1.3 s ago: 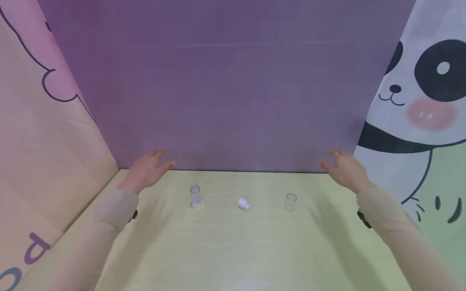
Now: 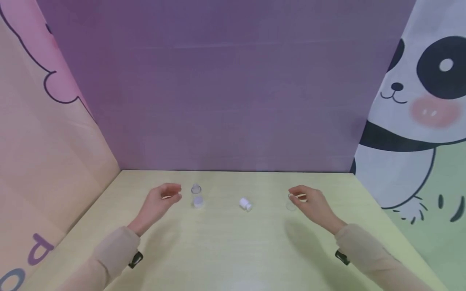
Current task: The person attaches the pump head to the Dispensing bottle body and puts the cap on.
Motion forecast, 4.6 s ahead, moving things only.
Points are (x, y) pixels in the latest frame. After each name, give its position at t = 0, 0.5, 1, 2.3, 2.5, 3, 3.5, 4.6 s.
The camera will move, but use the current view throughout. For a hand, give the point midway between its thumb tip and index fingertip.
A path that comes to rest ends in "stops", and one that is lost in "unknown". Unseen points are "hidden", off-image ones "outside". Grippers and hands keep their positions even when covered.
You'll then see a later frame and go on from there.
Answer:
clear dispensing bottle body: (197, 196) (197, 196) (197, 196) (197, 196) (198, 195) (198, 195) (198, 195) (208, 191)
white pump head: (245, 205) (245, 205) (245, 205) (245, 205) (245, 205) (245, 204) (246, 203) (253, 193)
left hand: (182, 190) (184, 199) (189, 202) (201, 200) (200, 199) (200, 200) (200, 200) (206, 196)
right hand: (290, 194) (279, 204) (272, 208) (253, 207) (249, 206) (244, 204) (244, 204) (252, 193)

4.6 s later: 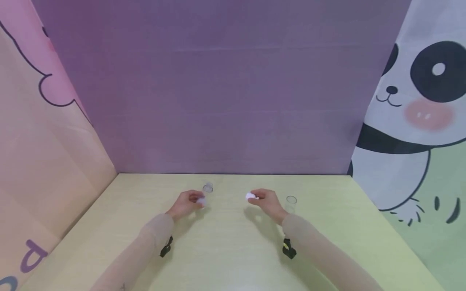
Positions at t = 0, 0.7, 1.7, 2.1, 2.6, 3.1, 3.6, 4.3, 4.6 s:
clear dispensing bottle body: (205, 194) (214, 201) (222, 203) (225, 204) (229, 207) (230, 207) (230, 208) (234, 206) (234, 206)
left hand: (204, 199) (213, 203) (222, 204) (224, 206) (228, 207) (229, 207) (228, 207) (232, 207) (232, 207)

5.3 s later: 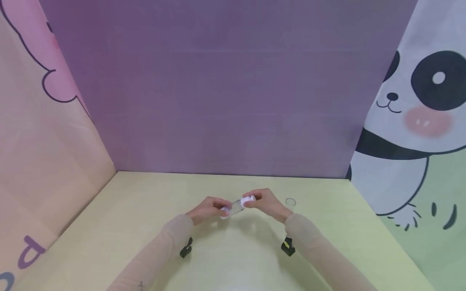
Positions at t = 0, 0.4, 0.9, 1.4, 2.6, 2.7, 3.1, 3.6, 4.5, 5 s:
right hand: (244, 201) (245, 198) (246, 198) (246, 198) (247, 197) (247, 197) (247, 196) (248, 196) stops

